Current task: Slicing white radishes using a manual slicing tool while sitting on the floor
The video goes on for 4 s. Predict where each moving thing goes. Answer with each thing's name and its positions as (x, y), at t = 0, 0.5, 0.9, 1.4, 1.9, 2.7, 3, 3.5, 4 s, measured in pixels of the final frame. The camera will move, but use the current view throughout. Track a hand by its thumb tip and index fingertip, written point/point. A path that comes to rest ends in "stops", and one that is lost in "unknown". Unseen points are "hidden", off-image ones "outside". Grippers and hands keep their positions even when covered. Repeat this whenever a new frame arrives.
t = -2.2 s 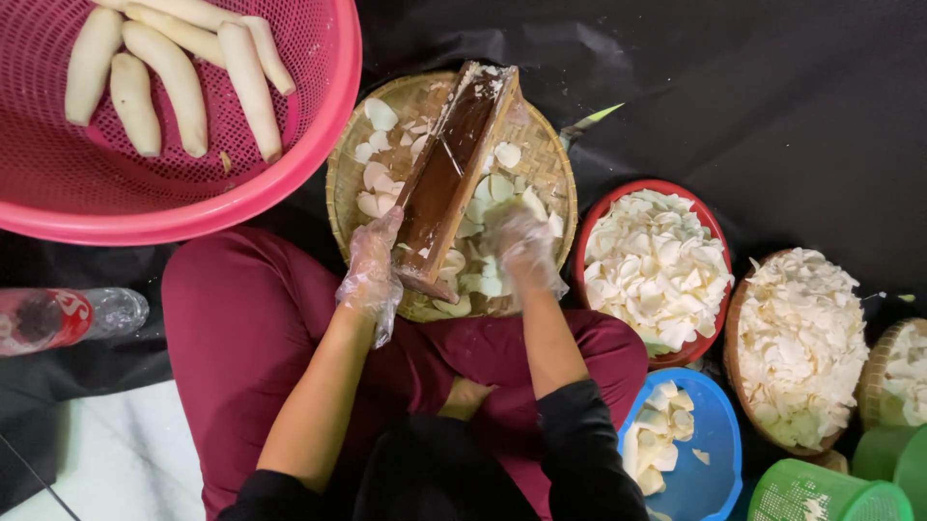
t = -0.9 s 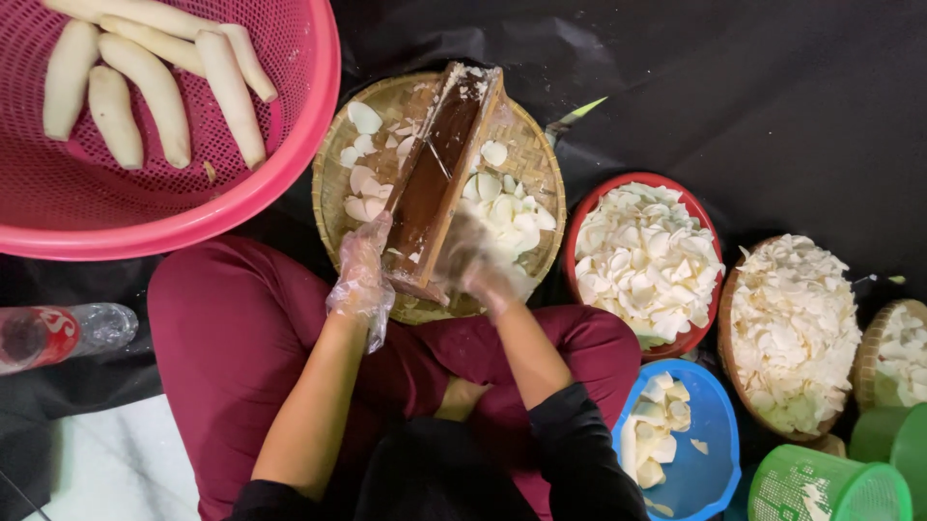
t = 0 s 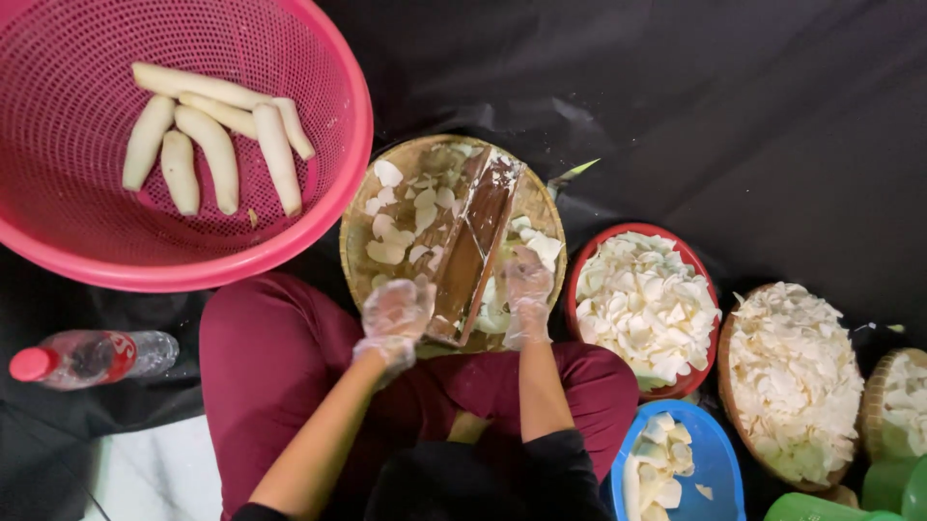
peeled white radish: (278, 158) (278, 158) (282, 149) (301, 206) (440, 332) (472, 279) (451, 278) (456, 274) (459, 272)
left hand: (436, 284)/(419, 298) (277, 169)/(275, 170) (296, 163)/(293, 187) (296, 197)/(322, 205) (462, 348)/(430, 313) (436, 248)/(427, 242) (403, 239)/(414, 245) (410, 236)/(423, 234) (412, 236)/(423, 235)
right hand: (505, 254)/(513, 246) (499, 256)/(502, 258) (486, 254)/(489, 255) (521, 252)/(531, 237) (589, 266)/(563, 238) (477, 306)/(503, 281) (466, 302)/(492, 282) stops

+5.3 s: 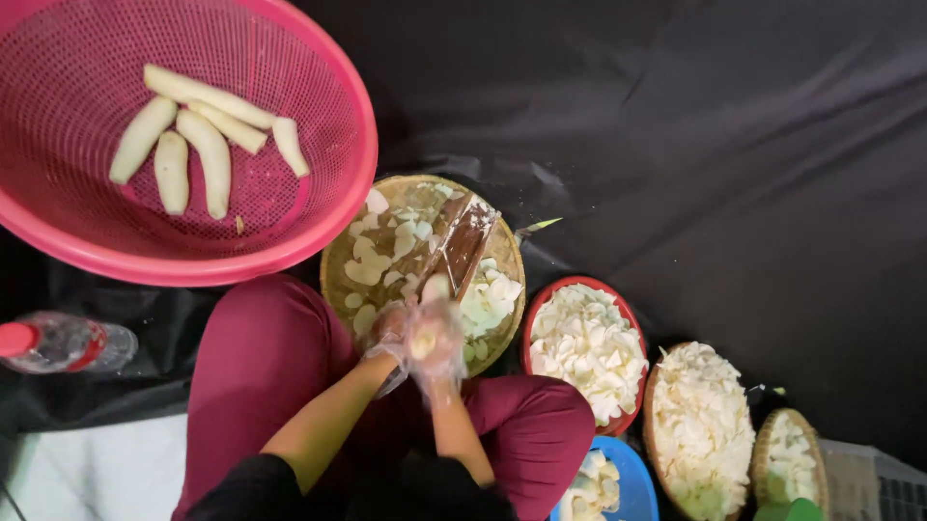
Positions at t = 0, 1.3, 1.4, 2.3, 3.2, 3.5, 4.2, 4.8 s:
peeled white radish: (429, 317) (470, 250) (475, 248) (430, 323) (467, 297) (485, 296) (462, 241) (477, 236)
left hand: (419, 299)/(407, 299) (414, 287)/(408, 309) (414, 288)/(408, 308) (415, 293)/(407, 316) (420, 286)/(409, 302) (423, 283)/(411, 298) (425, 275)/(425, 269) (419, 279)/(415, 276)
right hand: (436, 317)/(431, 312) (463, 233)/(462, 244) (464, 218)/(463, 230) (454, 316)/(448, 324) (452, 278)/(455, 286) (477, 284)/(473, 289) (451, 227)/(456, 234) (470, 216)/(470, 229)

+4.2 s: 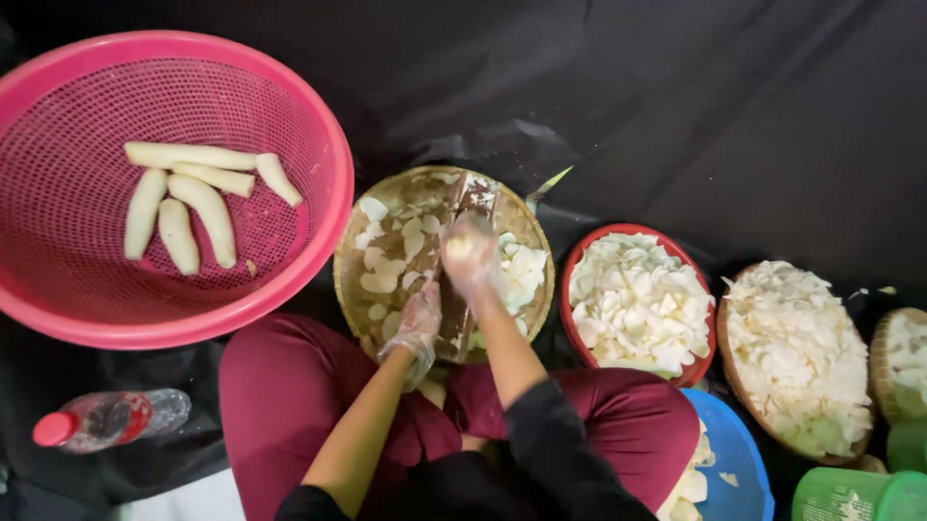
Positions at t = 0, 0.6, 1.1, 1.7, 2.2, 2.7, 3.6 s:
peeled white radish: (462, 246) (476, 237) (474, 232) (469, 242) (470, 282) (463, 332) (474, 248)
left hand: (439, 290)/(438, 283) (437, 293)/(433, 291) (442, 302)/(436, 299) (444, 291)/(438, 310) (438, 287)/(442, 315) (439, 286)/(439, 311) (425, 293)/(422, 281)
right hand: (446, 236)/(454, 241) (462, 219)/(467, 231) (463, 217)/(468, 221) (453, 232)/(457, 242) (453, 279)/(459, 285) (451, 249)/(457, 258) (456, 231)/(463, 241)

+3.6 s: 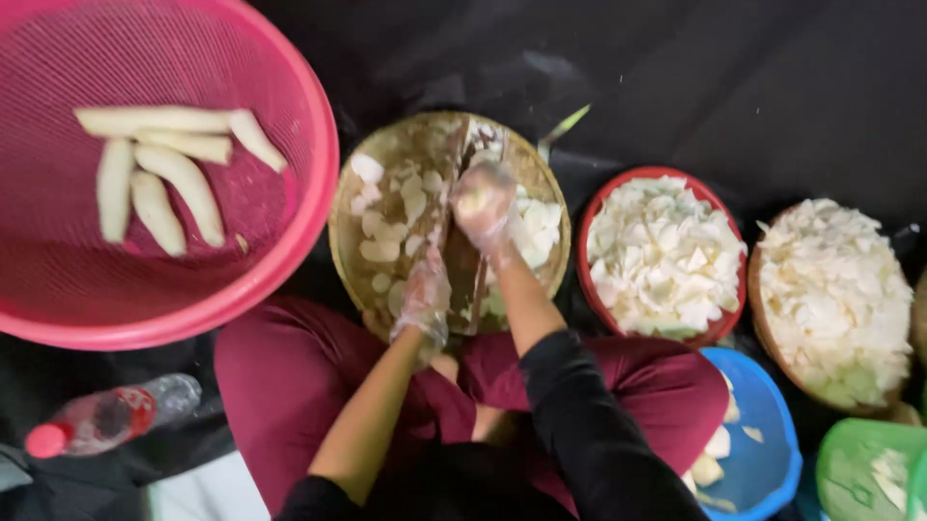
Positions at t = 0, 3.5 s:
wooden mandoline slicer: (465, 232) (458, 214)
peeled white radish: (472, 201) (446, 226)
left hand: (423, 249)/(419, 237) (422, 247)/(429, 255)
right hand: (451, 182)/(460, 193) (423, 227)/(431, 224)

